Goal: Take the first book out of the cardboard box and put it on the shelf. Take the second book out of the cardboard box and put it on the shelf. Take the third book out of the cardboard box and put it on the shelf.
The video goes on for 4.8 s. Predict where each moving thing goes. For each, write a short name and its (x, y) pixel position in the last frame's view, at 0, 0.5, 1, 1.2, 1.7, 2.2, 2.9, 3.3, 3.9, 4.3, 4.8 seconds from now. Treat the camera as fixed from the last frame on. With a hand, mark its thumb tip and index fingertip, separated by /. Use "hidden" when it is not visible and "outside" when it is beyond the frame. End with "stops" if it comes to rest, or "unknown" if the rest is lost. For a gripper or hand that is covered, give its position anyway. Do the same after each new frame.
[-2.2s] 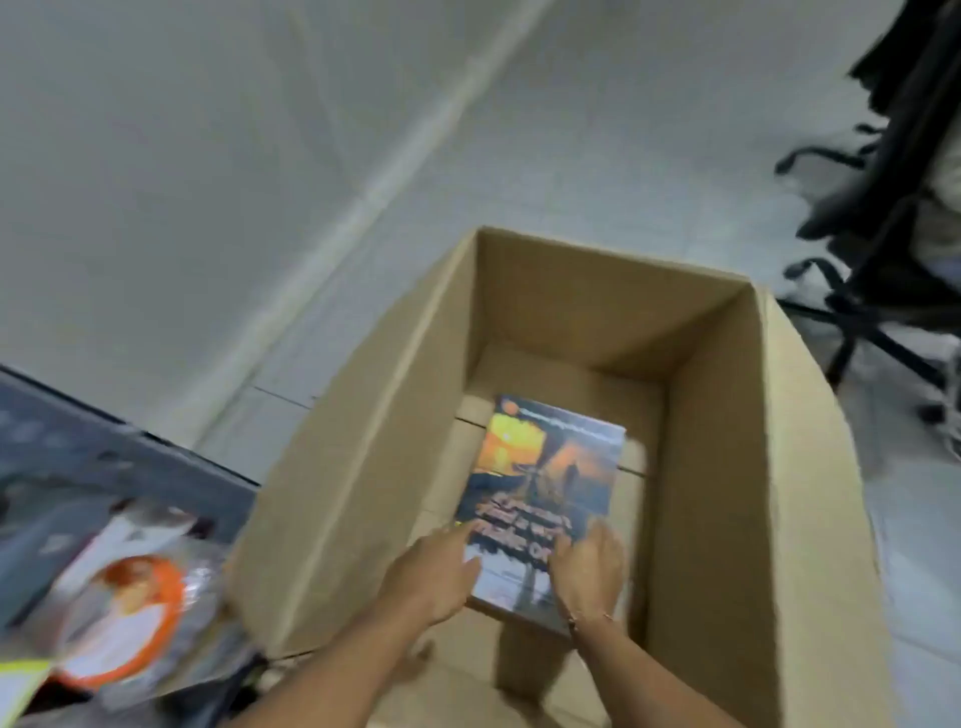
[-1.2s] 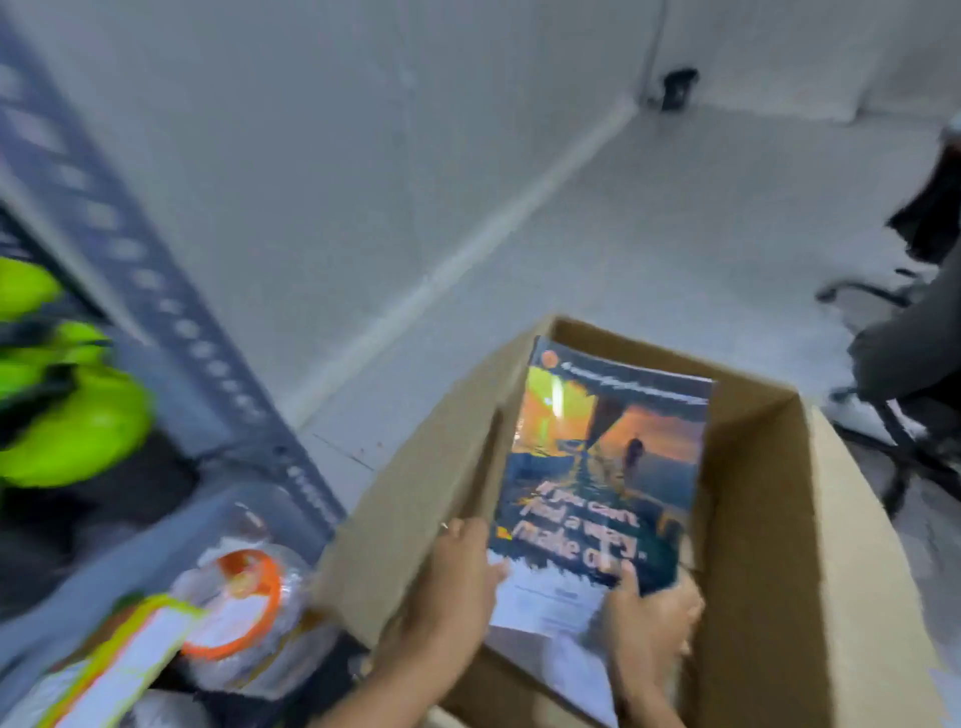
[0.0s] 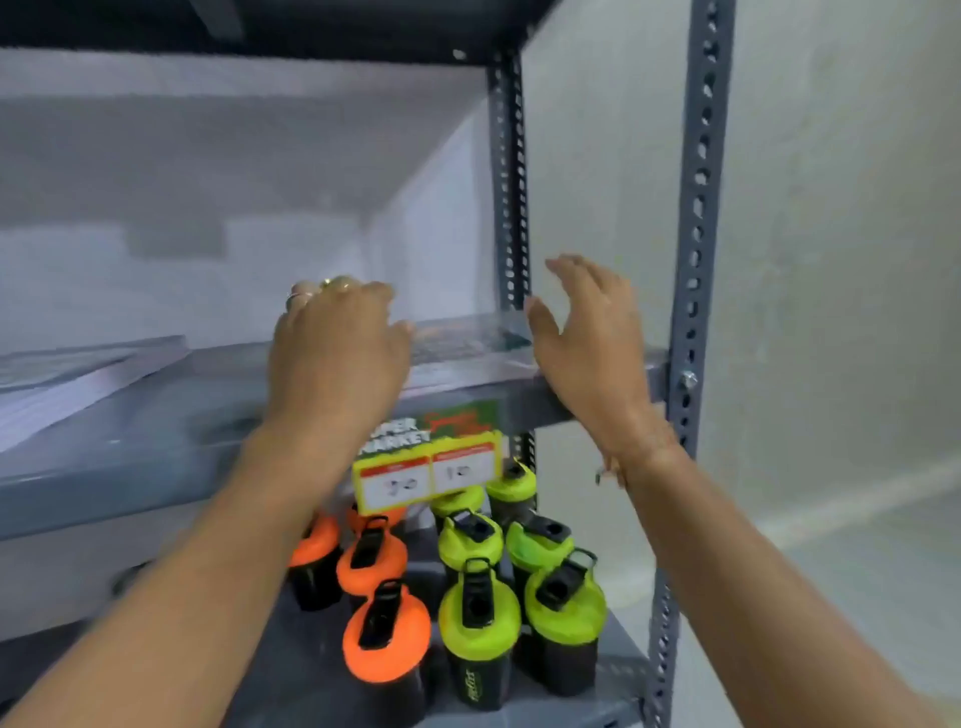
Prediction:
dark sunset-cover book, "If you can't find a way, make one": outside outside outside outside outside (548, 168) (406, 345) hidden hidden hidden (363, 378)
colorful book, "Present is a gift, open it": hidden hidden hidden hidden outside outside outside outside outside outside (683, 308)
left hand: (400, 313)/(383, 290) outside outside outside outside (405, 358)/(340, 269) (344, 343)/(363, 331) outside outside outside (476, 510)/(460, 462)
right hand: (543, 295)/(556, 269) outside outside outside outside (680, 307)/(756, 256) (528, 305)/(529, 292) outside outside outside (698, 498)/(848, 492)

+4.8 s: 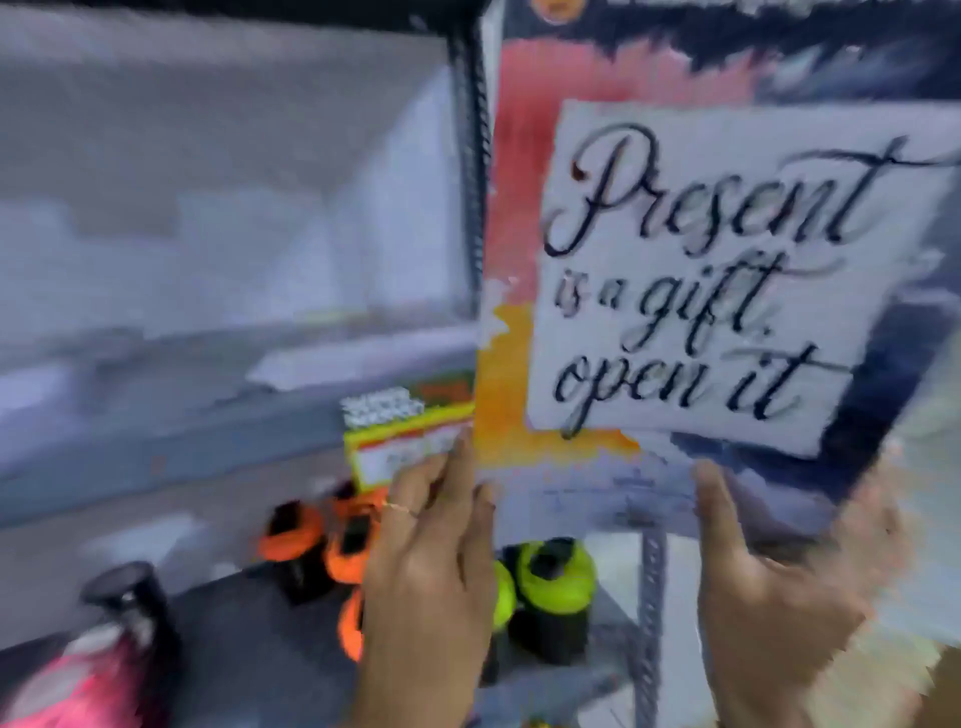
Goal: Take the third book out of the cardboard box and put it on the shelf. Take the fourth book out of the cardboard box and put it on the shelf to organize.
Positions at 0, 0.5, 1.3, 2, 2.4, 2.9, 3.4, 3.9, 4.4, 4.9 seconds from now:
colorful book, "Present is a gift, open it": (706, 270) (382, 322) hidden hidden hidden (335, 337) hidden hidden hidden hidden
colorful book, "Present is a gift, open it": hidden hidden outside outside outside (572, 221) (408, 323) stops
left hand: (501, 479)/(477, 439) (275, 337)/(291, 338) outside outside outside (403, 415)/(376, 359) (294, 328)/(298, 360) (351, 339)/(334, 347) (330, 347)/(304, 321) (313, 342)/(293, 319)
right hand: (703, 462)/(837, 450) (477, 313)/(500, 314) outside outside outside (654, 336)/(703, 301) (516, 288)/(516, 292) (502, 339)/(498, 322) (527, 329)/(510, 308) (523, 324)/(504, 307)

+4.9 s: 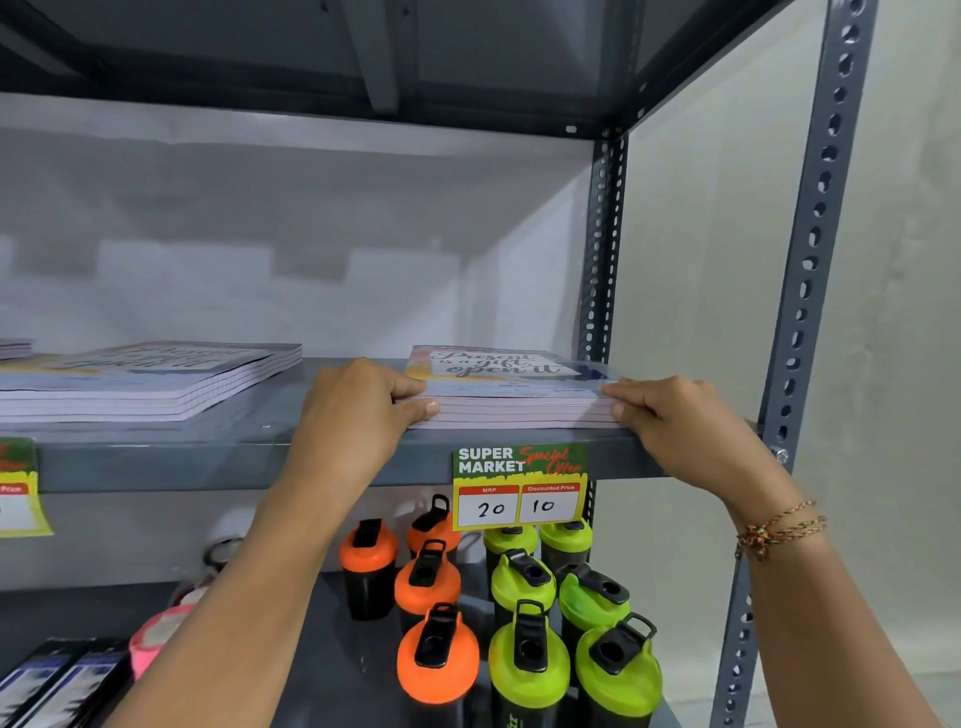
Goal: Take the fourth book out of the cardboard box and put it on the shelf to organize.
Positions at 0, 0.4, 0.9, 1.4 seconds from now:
right hand: (619, 398)/(601, 378) (610, 404)/(613, 379) (621, 405)/(629, 376) (626, 407)/(634, 380)

